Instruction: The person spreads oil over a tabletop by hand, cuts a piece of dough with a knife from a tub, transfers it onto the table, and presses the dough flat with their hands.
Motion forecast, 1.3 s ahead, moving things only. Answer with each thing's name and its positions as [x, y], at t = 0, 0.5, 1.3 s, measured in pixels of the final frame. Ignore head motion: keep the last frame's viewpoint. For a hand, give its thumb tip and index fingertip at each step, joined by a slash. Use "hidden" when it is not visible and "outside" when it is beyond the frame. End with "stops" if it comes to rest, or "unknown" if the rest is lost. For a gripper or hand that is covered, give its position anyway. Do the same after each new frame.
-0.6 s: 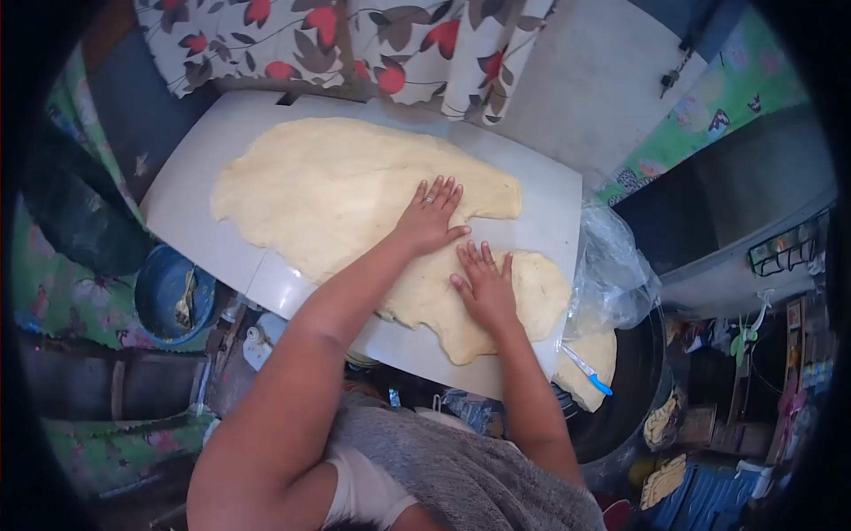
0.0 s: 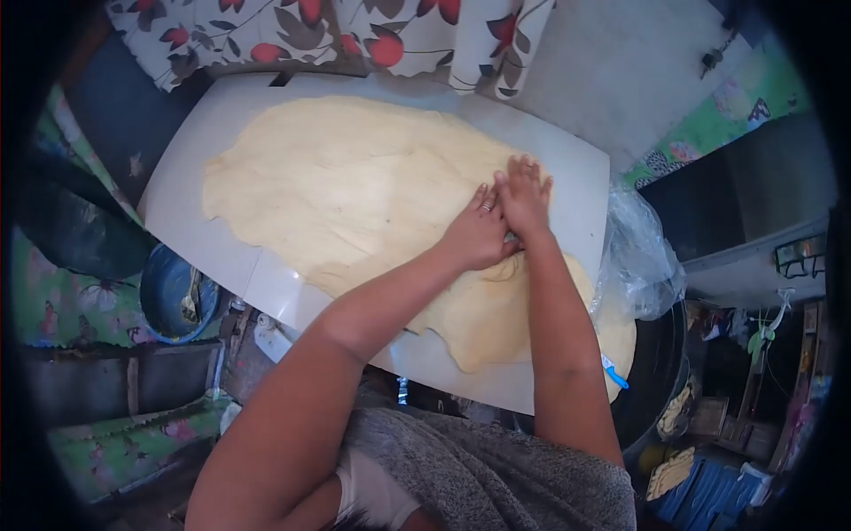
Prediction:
left hand: [516, 242]/[516, 201] [451, 166]/[433, 128] [463, 149]/[462, 122]
right hand: [500, 176]/[519, 156] [519, 197]/[533, 177] [438, 104]/[451, 88]

